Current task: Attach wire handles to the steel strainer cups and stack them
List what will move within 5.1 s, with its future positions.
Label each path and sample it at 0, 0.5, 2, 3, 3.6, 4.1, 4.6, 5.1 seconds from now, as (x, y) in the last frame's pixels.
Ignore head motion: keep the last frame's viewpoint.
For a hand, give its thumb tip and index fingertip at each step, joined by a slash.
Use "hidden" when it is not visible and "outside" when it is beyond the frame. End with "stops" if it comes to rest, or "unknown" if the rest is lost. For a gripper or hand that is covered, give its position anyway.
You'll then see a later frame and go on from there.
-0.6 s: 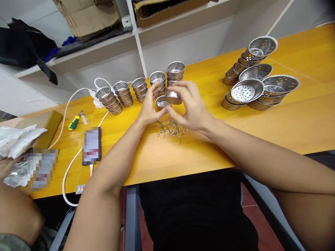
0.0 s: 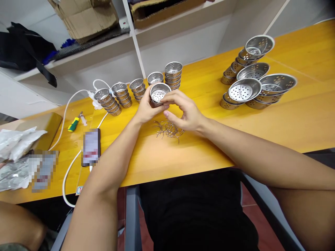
steel strainer cup: (160, 93) (161, 100) (161, 99) (166, 94) (163, 101) (163, 101) (169, 95) (169, 95)
steel strainer cup: hidden hidden hidden (149, 106) (152, 109) (152, 110) (157, 101) (160, 102)
left hand: (172, 105)/(161, 80) (172, 112)/(165, 89) (168, 108)/(162, 86) (158, 103)/(153, 90) (157, 104)/(159, 98) (160, 103)/(159, 97) (167, 107)/(152, 81) (168, 107)/(162, 85)
right hand: (163, 116)/(158, 105) (163, 116)/(155, 100) (165, 104)/(172, 99) (169, 99)/(171, 98) (167, 106)/(169, 105) (168, 106)/(168, 105) (167, 105)/(164, 98) (161, 112)/(160, 110)

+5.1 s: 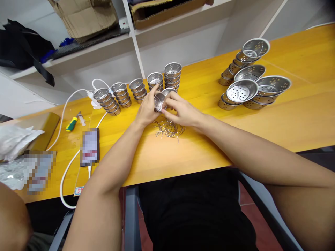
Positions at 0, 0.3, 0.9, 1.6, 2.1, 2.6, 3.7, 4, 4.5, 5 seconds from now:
steel strainer cup: (163, 108) (163, 108) (163, 108) (163, 108) (163, 109) (164, 108) (164, 109) (177, 104) (187, 93) (187, 93)
steel strainer cup: (170, 93) (170, 93) (170, 93) (170, 93) (163, 105) (163, 104) (164, 104) (178, 99) (188, 88) (188, 88)
steel strainer cup: (159, 102) (162, 102) (163, 100) (150, 93) (161, 96) (162, 96) (164, 97) (178, 92) (191, 80) (191, 80)
steel strainer cup: (241, 91) (241, 91) (241, 91) (241, 91) (241, 91) (241, 91) (241, 91) (241, 91) (241, 91) (234, 90)
left hand: (167, 107)/(161, 86) (165, 106)/(164, 91) (165, 103)/(164, 90) (157, 100)/(142, 84) (164, 104)/(155, 87) (165, 104)/(158, 89) (164, 103)/(161, 91) (166, 105)/(166, 94) (165, 107)/(164, 99) (164, 109)/(165, 102)
right hand: (160, 112)/(159, 110) (159, 108)/(164, 107) (158, 106)/(169, 104) (169, 97)/(173, 92) (165, 106)/(165, 92) (165, 101)/(163, 89) (162, 106)/(164, 91) (169, 104)/(175, 84) (183, 86)/(195, 66) unknown

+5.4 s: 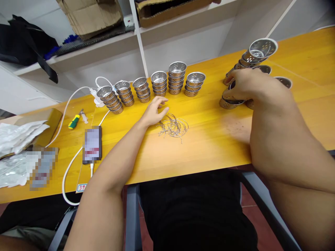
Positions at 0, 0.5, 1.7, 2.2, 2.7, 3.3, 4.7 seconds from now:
steel strainer cup: (236, 89) (182, 101) (168, 101) (168, 99) (168, 100) (169, 98) (176, 94)
left hand: (167, 109)/(168, 101) (178, 117)/(173, 90) (169, 109)/(167, 90) (171, 108)/(167, 90) (172, 110)/(163, 90) (171, 110)/(167, 88) (176, 110)/(169, 90)
right hand: (218, 96)/(224, 84) (175, 103)/(176, 87) (164, 110)/(161, 104) (163, 109)/(168, 109) (169, 112)/(165, 99) (171, 108)/(172, 106) (172, 104)/(172, 83)

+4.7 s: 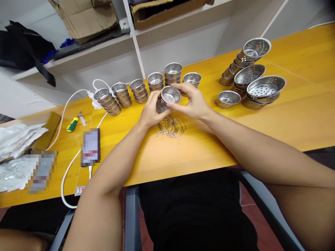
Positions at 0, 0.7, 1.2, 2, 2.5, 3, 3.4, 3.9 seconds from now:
steel strainer cup: (171, 96) (194, 72) stops
left hand: (172, 111)/(165, 91) (154, 93)/(157, 98) (157, 95)/(157, 98) (170, 109)/(154, 85) (169, 109)/(159, 87) (170, 109)/(160, 91) (171, 111)/(159, 94) (170, 112)/(165, 94)
right hand: (167, 105)/(168, 85) (186, 81)/(179, 71) (189, 78)/(186, 69) (168, 98)/(167, 97) (160, 108)/(160, 108) (160, 108)/(165, 108) (166, 102)/(167, 98) (169, 112)/(166, 105)

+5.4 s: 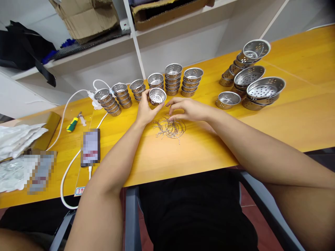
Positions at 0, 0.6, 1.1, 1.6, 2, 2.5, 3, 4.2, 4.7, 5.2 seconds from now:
steel strainer cup: (157, 97) (169, 100) (201, 64) (195, 73) (194, 72) (194, 70) (192, 66) stops
steel strainer cup: (229, 100) (229, 100) (229, 100) (229, 100) (229, 100) (229, 100) hidden (163, 102) stops
left hand: (164, 105)/(152, 90) (172, 112)/(165, 94) (168, 109)/(163, 93) (166, 108)/(164, 99) (165, 108)/(164, 100) (166, 109)/(165, 100) (166, 109)/(165, 100) (166, 110)/(161, 94) (167, 111)/(161, 95) (166, 112)/(166, 94)
right hand: (168, 121)/(170, 118) (165, 111)/(165, 92) (194, 71)/(199, 50) (191, 76)/(190, 59) (186, 79)/(192, 54) (187, 77)/(191, 55) (194, 78)/(199, 69) (165, 110)/(158, 98) (162, 113)/(160, 109) (162, 106)/(171, 106)

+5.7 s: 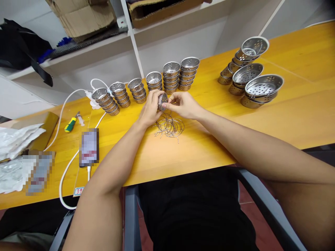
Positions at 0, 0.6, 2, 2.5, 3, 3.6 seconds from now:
steel strainer cup: (163, 101) (156, 98) (182, 97) stops
steel strainer cup: (254, 47) (254, 47) hidden (255, 41) (162, 94) (163, 99)
left hand: (163, 109)/(164, 93) (165, 105)/(152, 89) (161, 110)/(167, 110) (164, 111)/(167, 110) (169, 109)/(158, 86) (168, 109)/(163, 91)
right hand: (158, 107)/(169, 105) (166, 114)/(166, 107) unknown

